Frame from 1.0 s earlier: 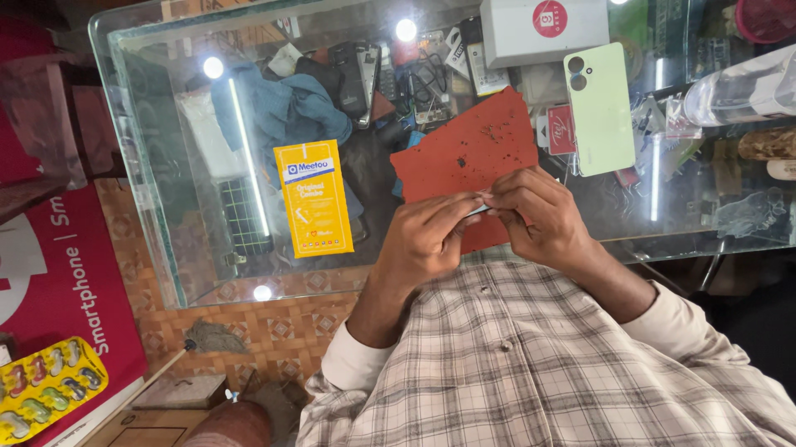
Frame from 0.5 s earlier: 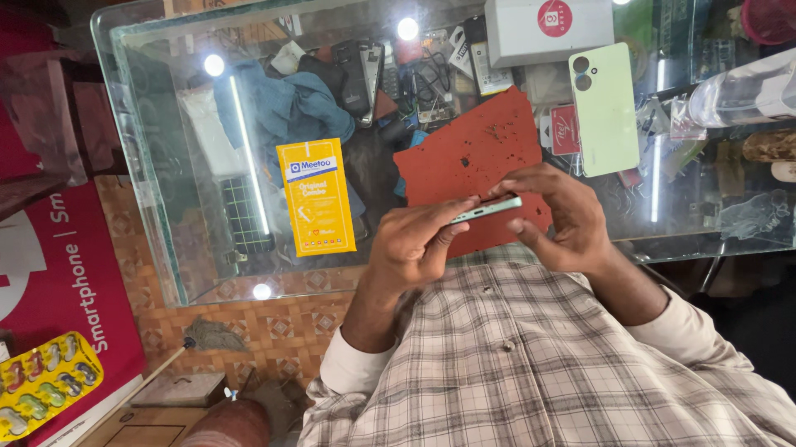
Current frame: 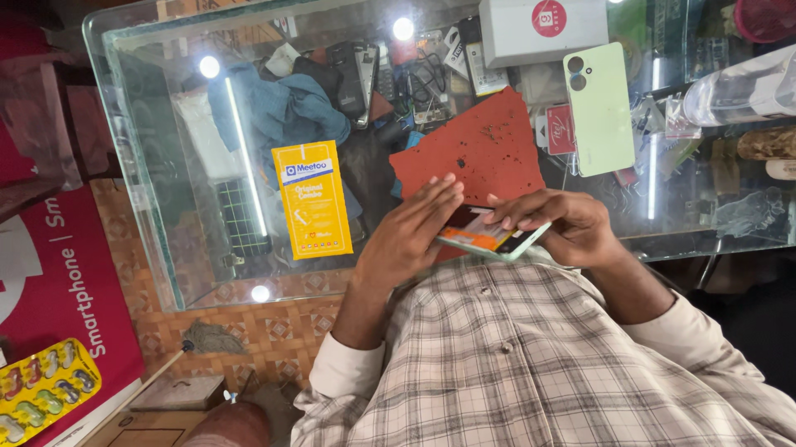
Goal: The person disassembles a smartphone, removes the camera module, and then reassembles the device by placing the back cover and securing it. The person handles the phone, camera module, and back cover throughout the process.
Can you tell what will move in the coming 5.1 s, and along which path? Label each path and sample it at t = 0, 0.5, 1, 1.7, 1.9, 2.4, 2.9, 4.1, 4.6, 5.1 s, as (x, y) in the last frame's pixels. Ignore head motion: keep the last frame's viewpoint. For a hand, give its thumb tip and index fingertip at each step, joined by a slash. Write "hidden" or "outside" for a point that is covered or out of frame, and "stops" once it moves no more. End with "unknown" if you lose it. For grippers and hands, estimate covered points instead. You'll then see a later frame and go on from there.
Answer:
opened smartphone without back cover: (488, 232) (482, 204) (476, 202) (478, 197) (479, 196) (481, 194) (483, 199) (485, 197) (486, 196) (491, 186)
left hand: (451, 234)/(460, 191) (454, 221)/(462, 192) (463, 246)/(423, 169) (460, 235)/(450, 198) (463, 231)/(456, 200) (461, 223)/(461, 191) (465, 228)/(460, 193) (468, 227)/(461, 192) (466, 226)/(461, 191) (469, 209)/(457, 174)
right hand: (520, 228)/(524, 226) (542, 199)/(521, 179) (550, 195)/(536, 176) (541, 196)/(539, 187) (541, 194)/(540, 184) (634, 172)/(637, 169) outside unknown

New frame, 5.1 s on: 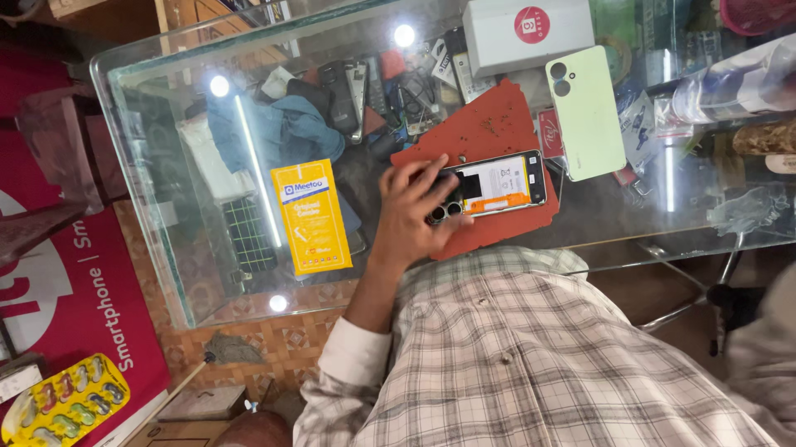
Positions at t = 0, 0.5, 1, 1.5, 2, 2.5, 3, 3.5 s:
small blue screwdriver: hidden (499, 247) (523, 207) (493, 228) (482, 241) (478, 207) stops
yellow Meetoo package: (311, 217) (314, 214) (326, 210) stops
left hand: (465, 212)/(451, 178) (480, 112)/(476, 111) (443, 166)/(440, 160) (458, 233)/(432, 221) (460, 234)/(438, 223) (445, 222)/(447, 202) (447, 226)/(448, 212) (452, 221)/(428, 197)

